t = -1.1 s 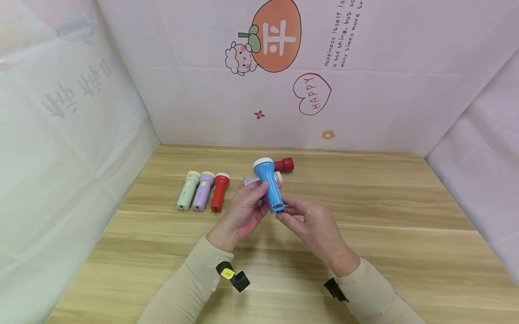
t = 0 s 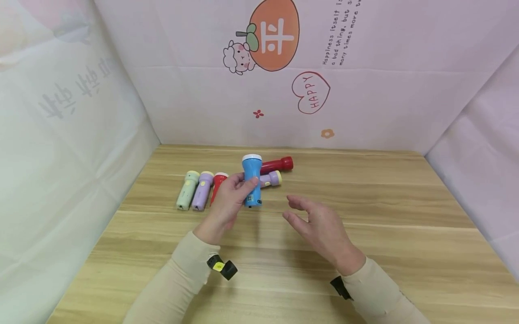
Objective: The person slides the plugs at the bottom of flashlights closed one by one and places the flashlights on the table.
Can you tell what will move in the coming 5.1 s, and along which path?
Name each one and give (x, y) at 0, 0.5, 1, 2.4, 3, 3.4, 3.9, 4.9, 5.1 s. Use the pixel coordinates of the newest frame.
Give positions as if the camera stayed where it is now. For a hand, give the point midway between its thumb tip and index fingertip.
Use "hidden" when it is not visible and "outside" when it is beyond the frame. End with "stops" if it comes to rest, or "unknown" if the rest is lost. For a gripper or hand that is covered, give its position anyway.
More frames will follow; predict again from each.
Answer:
blue flashlight with white rim: (252, 181) (244, 179) (239, 183) (233, 191) (234, 193) (234, 192) (234, 192) hidden hidden
left hand: (260, 177) (249, 174) (243, 179) (241, 195) (241, 197) (242, 197) (240, 196) (246, 189) (250, 185)

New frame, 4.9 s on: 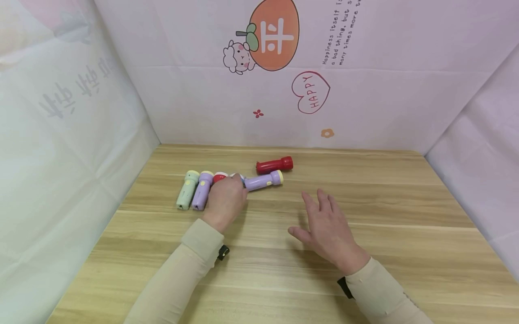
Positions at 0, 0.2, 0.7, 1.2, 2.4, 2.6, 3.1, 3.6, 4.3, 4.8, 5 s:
left hand: (246, 189) (250, 185) (261, 179) (268, 181) (268, 180) (267, 181) (266, 184) (266, 184) (268, 185) (267, 188) (267, 189)

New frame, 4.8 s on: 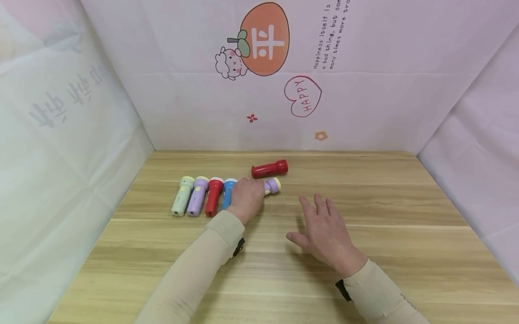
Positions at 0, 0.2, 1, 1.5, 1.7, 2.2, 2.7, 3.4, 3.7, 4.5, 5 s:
purple flashlight with yellow rim: (263, 188) (263, 188) (269, 189) (268, 187) (268, 188) (269, 186) (272, 188) (278, 190) stops
left hand: (262, 192) (262, 193) (272, 195) (276, 191) (276, 190) (278, 185) (282, 186) (288, 189) stops

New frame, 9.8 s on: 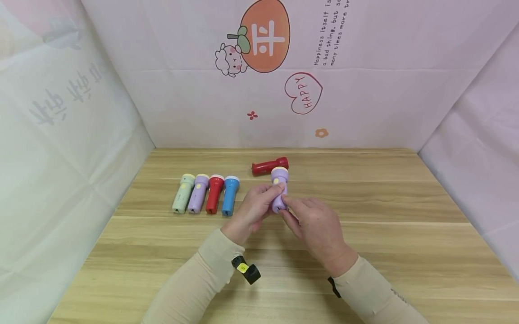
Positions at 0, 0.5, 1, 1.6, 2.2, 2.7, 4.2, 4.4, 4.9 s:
purple flashlight with yellow rim: (279, 190) (280, 190) (280, 191) (280, 191) (279, 191) (279, 192) (261, 194) (258, 194) (252, 195)
left hand: (289, 187) (290, 188) (290, 190) (290, 190) (289, 191) (288, 192) (268, 195) (263, 196) (261, 198)
right hand: (287, 206) (287, 207) (285, 206) (285, 207) (285, 210) (285, 212) (307, 203) stops

